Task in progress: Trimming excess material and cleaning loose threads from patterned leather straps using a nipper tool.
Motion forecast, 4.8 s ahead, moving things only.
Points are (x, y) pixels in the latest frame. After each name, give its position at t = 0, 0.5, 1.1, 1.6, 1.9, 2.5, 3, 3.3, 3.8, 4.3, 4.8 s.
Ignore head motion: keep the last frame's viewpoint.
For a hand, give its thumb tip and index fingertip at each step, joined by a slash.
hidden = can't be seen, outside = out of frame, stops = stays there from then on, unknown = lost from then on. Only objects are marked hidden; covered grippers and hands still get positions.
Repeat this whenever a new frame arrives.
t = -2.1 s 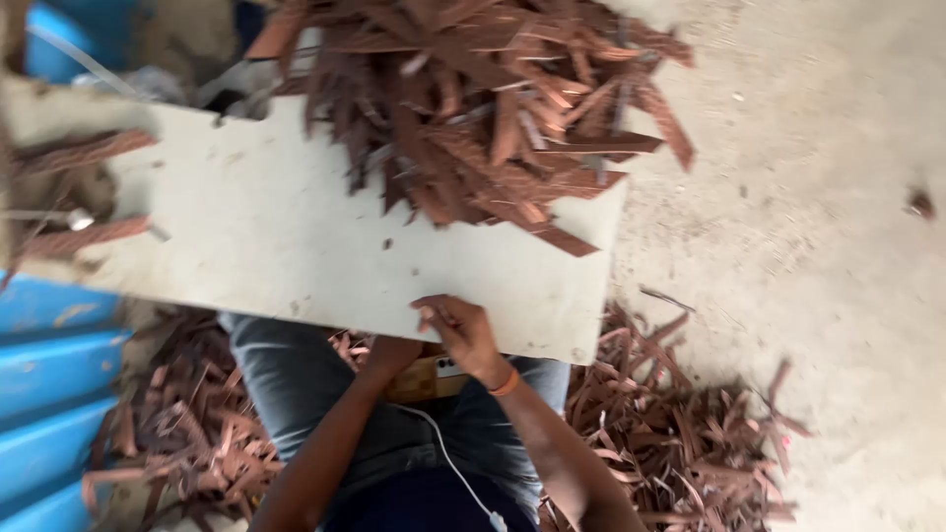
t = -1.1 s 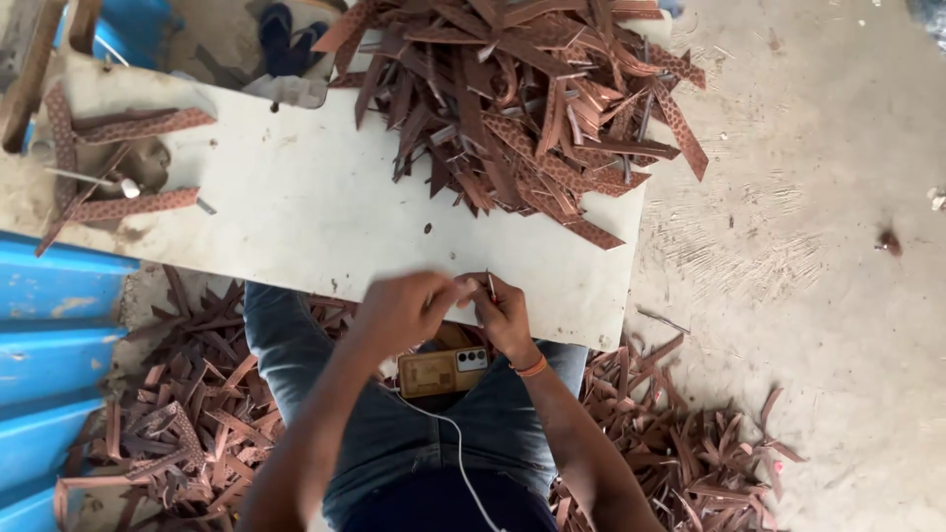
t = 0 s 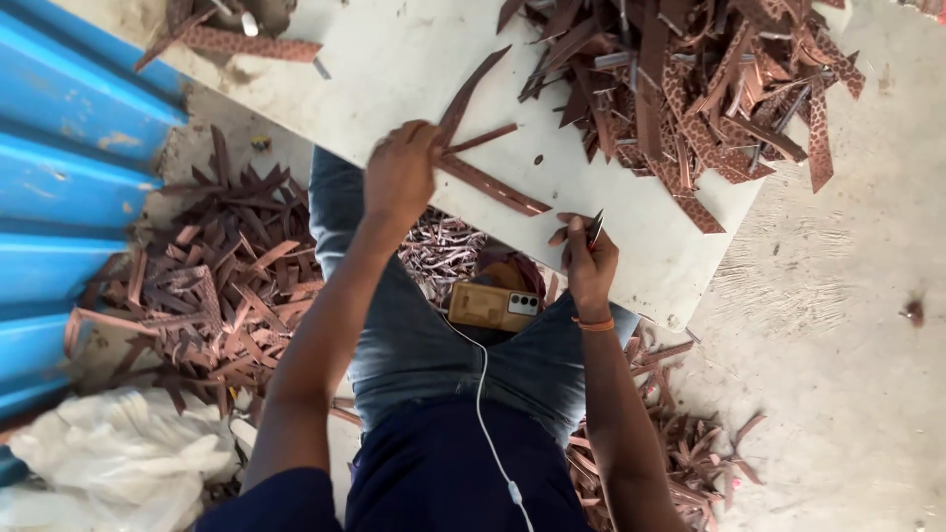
red-handled thread nipper: (594, 229) (557, 234) (532, 223) (543, 180) (504, 205) (532, 202) (505, 201) stops
brown V-shaped leather strap: (451, 151) (464, 164) (481, 187) (477, 187) (469, 175) (491, 186) (494, 186) (494, 189) stops
left hand: (430, 151)/(435, 133) (455, 177)/(456, 156) (471, 204)/(466, 195) (476, 201)/(477, 184) (476, 198)/(471, 178) (480, 197)/(486, 188) (484, 200)/(488, 190) (486, 209)/(489, 194) (481, 198)/(485, 191) stops
right hand: (577, 218)/(559, 218) (541, 218)/(543, 208) (515, 220)/(527, 208) (536, 184)/(542, 172) (476, 201)/(479, 196) (509, 196)/(520, 172) (510, 206)/(514, 195) (514, 203)/(515, 195) (514, 205)/(513, 192) (515, 205)/(518, 197) (512, 207)/(515, 205)

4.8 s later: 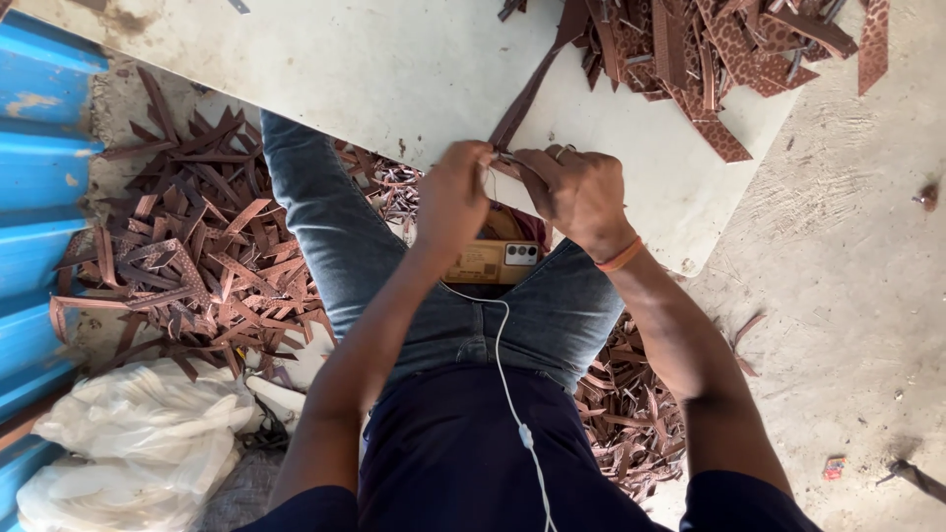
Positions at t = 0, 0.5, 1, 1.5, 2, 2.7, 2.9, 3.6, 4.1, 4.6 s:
left hand: (481, 153)/(483, 146) (475, 156)/(482, 150) (460, 167)/(465, 149) (459, 166)/(463, 154) (464, 167)/(466, 153) (465, 165)/(469, 158) (461, 150)/(467, 151) (456, 155)/(458, 154) (450, 153)/(460, 156) (446, 148)/(459, 155)
right hand: (519, 161)/(523, 158) (516, 160)/(520, 155) (516, 163)/(518, 159) (501, 168)/(510, 161) (500, 170)/(510, 166) (497, 166)/(507, 161) (506, 160)/(516, 155) (498, 167)/(504, 158) stops

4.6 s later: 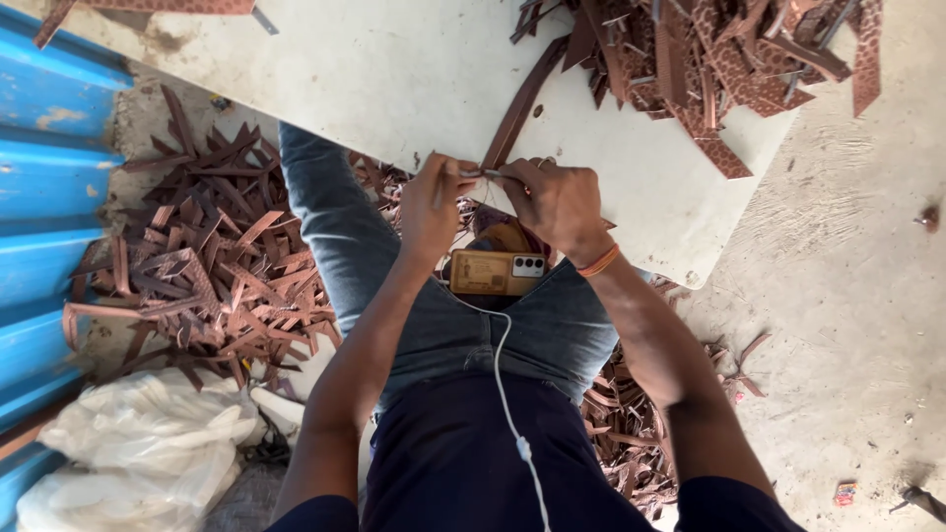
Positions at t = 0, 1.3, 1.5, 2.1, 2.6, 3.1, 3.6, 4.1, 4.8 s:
red-handled thread nipper: (501, 176) (396, 288) (536, 214) (634, 190) (649, 186) (586, 200) (549, 153) (513, 174) (490, 166)
brown V-shaped leather strap: (492, 163) (225, 274) (180, 292) hidden hidden hidden hidden hidden hidden
brown V-shaped leather strap: hidden hidden hidden hidden (461, 96) (468, 141) (468, 149) (473, 143) (476, 142)
left hand: (454, 162)/(467, 169) (414, 215)/(421, 219) (463, 243)/(462, 236) unknown
right hand: (501, 181)/(507, 178) (394, 280)/(378, 237) (528, 213)/(510, 187) (626, 178)/(607, 167) (636, 177)/(609, 167) (571, 179)/(570, 168) (529, 148)/(542, 141) (482, 175)/(482, 170) (499, 172)/(496, 153)

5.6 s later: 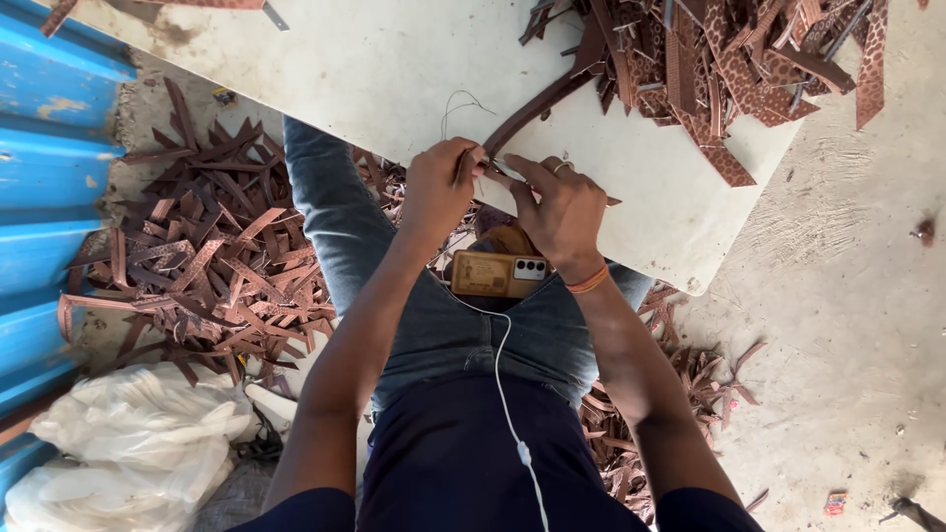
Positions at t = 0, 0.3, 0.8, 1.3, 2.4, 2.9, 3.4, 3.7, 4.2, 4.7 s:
left hand: (477, 150)/(480, 150) (482, 162)/(481, 158) (476, 168)/(480, 160) (471, 155)/(476, 156) (459, 149)/(465, 154) (458, 144)/(465, 152) (459, 145)/(465, 153) (458, 155)/(458, 158) (441, 148)/(449, 161) (449, 156)/(452, 164)
right hand: (517, 182)/(511, 157) (508, 173)/(507, 156) (504, 167)/(508, 157) (506, 174)/(504, 160) (503, 174)/(507, 163) (497, 178)/(505, 171) (499, 176)/(501, 166) (495, 176)/(502, 163) (491, 170)/(502, 163) (484, 173)/(499, 165)

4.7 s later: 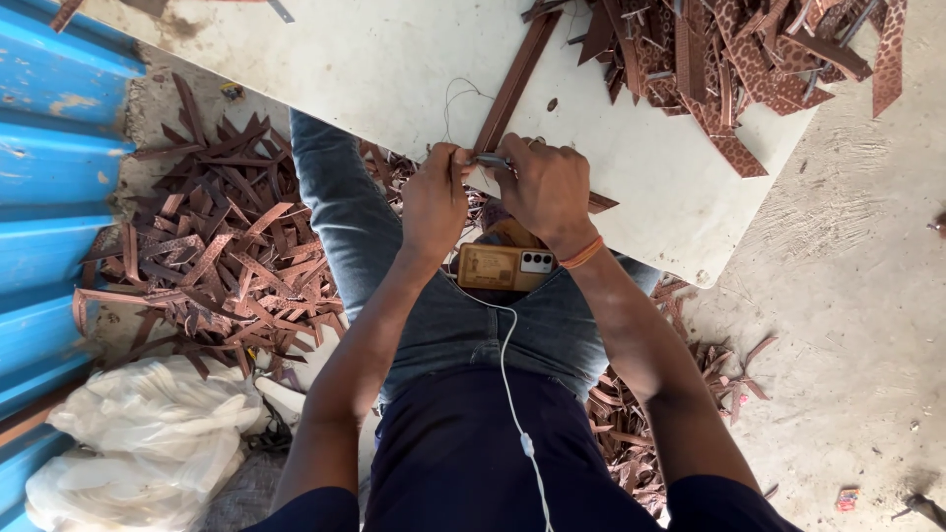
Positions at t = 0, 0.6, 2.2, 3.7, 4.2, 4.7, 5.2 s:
red-handled thread nipper: (494, 161) (532, 178) (635, 179) (542, 163) (528, 166) (566, 158) (558, 168)
brown V-shaped leather strap: hidden hidden hidden (478, 140) (481, 147) (530, 148) (518, 160)
left hand: (457, 148)/(460, 156) (362, 193)/(380, 202) unknown
right hand: (493, 165)/(507, 157) (517, 183)/(532, 164) (627, 163)/(615, 164) (512, 164)/(517, 157) (509, 164)/(523, 142) (553, 157)/(568, 157) (541, 167)/(559, 166)

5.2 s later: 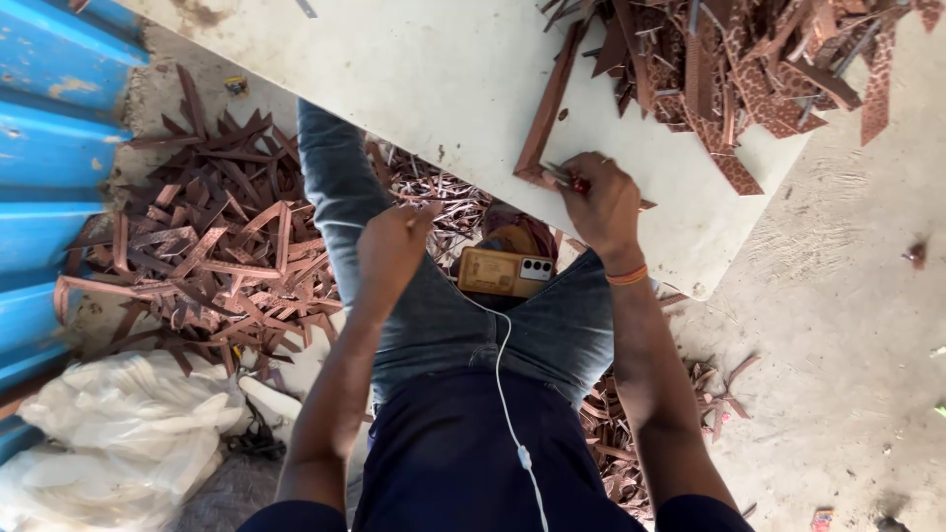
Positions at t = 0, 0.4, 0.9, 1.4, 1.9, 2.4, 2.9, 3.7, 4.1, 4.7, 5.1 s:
red-handled thread nipper: (568, 177) (559, 197) (566, 192) (420, 260) (676, 197) (685, 197) (694, 191) (595, 195) (579, 159) (579, 174) (539, 169)
left hand: (439, 209)/(422, 230) (495, 187)/(493, 184) (416, 194)/(428, 200) (463, 253)/(459, 241) outside unknown
right hand: (551, 175)/(569, 175) (542, 187)/(558, 187) (548, 182)/(563, 182) (427, 268)/(395, 221) (669, 179)/(649, 177) (677, 175)/(654, 176) (676, 174)/(648, 174) (588, 185)/(591, 166) (572, 158)/(579, 134) (547, 174)/(557, 151) (544, 176)/(546, 161)

